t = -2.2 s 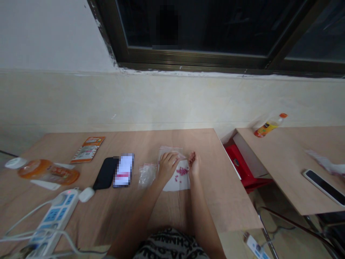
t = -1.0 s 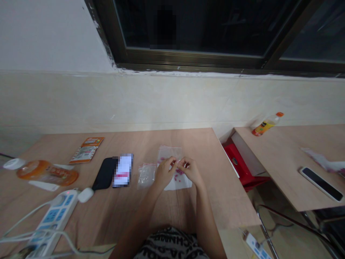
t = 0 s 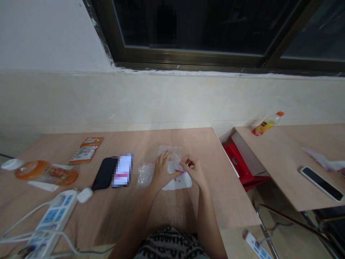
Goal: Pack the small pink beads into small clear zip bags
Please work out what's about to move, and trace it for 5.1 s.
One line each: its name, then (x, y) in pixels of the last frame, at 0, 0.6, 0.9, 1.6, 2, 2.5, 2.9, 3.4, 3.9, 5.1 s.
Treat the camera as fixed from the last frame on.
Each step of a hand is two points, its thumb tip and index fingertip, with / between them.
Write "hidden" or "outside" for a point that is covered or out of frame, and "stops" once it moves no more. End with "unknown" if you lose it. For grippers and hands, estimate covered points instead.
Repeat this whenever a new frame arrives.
small clear zip bag: (174, 163) (172, 163) (172, 163) (173, 160) (173, 160) (170, 163) (148, 160) (147, 173) (148, 170) (145, 174)
left hand: (180, 172)/(172, 152) (173, 167)/(171, 156) (172, 167)/(172, 155) (171, 166)/(170, 152) (172, 167)/(174, 162) (163, 166)/(164, 168) (143, 169)/(143, 169) (146, 188)/(147, 183) (157, 169)/(149, 160) (171, 169)/(170, 162)
right hand: (180, 162)/(181, 164) (184, 160)/(184, 161) (181, 160)/(180, 163) (182, 156)/(179, 161) (181, 157)/(183, 164) (182, 156)/(185, 166) (195, 157)/(193, 166) (190, 157)/(189, 166) stops

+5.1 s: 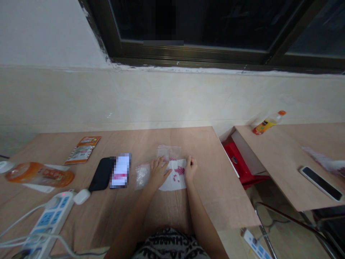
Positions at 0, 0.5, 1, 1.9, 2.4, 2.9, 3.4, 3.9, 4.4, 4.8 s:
small clear zip bag: (163, 153) (163, 153) (162, 153) (166, 155) (168, 159) (171, 165) (170, 167) stops
left hand: (170, 169)/(169, 162) (171, 170)/(168, 161) (168, 165)/(167, 157) (159, 159)/(155, 154) (161, 160)/(159, 154) (172, 165)/(173, 163) (171, 165)/(174, 166) (173, 168)/(172, 170) (174, 168)/(173, 173) (174, 169)/(173, 173)
right hand: (190, 157)/(188, 165) (188, 157)/(186, 164) (185, 157)/(182, 164) (192, 155)/(186, 150) (178, 161)/(177, 163) (174, 164)/(174, 167) (171, 167)/(173, 169) (172, 170)/(173, 172) stops

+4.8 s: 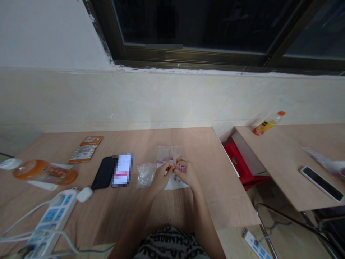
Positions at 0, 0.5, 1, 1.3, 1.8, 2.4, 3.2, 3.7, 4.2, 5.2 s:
small clear zip bag: (173, 166) (173, 166) (175, 167) (174, 166) (174, 166) (176, 160) (175, 160) (171, 164) (159, 161) (146, 174)
left hand: (175, 167)/(174, 172) (174, 168)/(173, 173) (170, 170)/(171, 174) (171, 168)/(171, 173) (175, 168)/(176, 171) (166, 165)/(168, 162) (168, 165)/(168, 162) (168, 168)/(169, 163) (161, 166)/(165, 165) (150, 192)/(148, 183)
right hand: (174, 169)/(176, 172) (176, 170)/(176, 173) (182, 167)/(182, 169) (176, 168)/(173, 169) (172, 170)/(169, 170) (184, 156)/(177, 159) (184, 157)/(181, 164) unknown

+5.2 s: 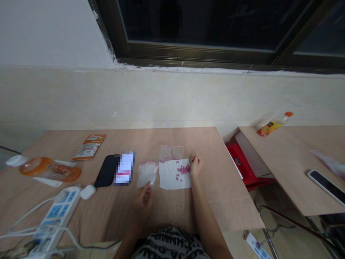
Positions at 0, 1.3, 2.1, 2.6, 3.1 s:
left hand: (152, 191)/(149, 182) (183, 174)/(185, 168) (185, 183)/(182, 181) (183, 180)/(182, 179) (184, 174)/(184, 173)

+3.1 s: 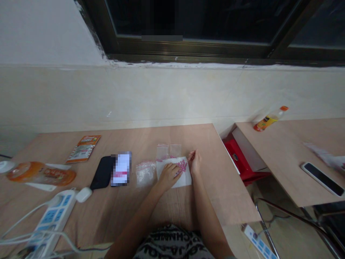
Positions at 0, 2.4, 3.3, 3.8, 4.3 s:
small clear zip bag: (175, 150) (161, 159) (170, 163) (172, 164) (172, 171)
left hand: (182, 173)/(182, 171) (164, 160)/(160, 157) (172, 163)/(169, 160) (170, 163)/(167, 159) (181, 182)/(177, 164)

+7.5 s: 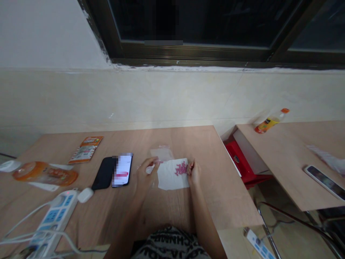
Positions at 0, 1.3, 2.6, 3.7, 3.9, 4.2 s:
small clear zip bag: (160, 156) (147, 174) (141, 174) stops
small clear zip bag: (163, 152) (163, 152) (163, 151) (165, 158) stops
left hand: (157, 162)/(158, 158) (154, 184)/(152, 178) (163, 158)/(166, 156) (160, 162)/(158, 157) stops
right hand: (194, 158)/(192, 166) (190, 157)/(188, 166) (192, 158)/(185, 159) unknown

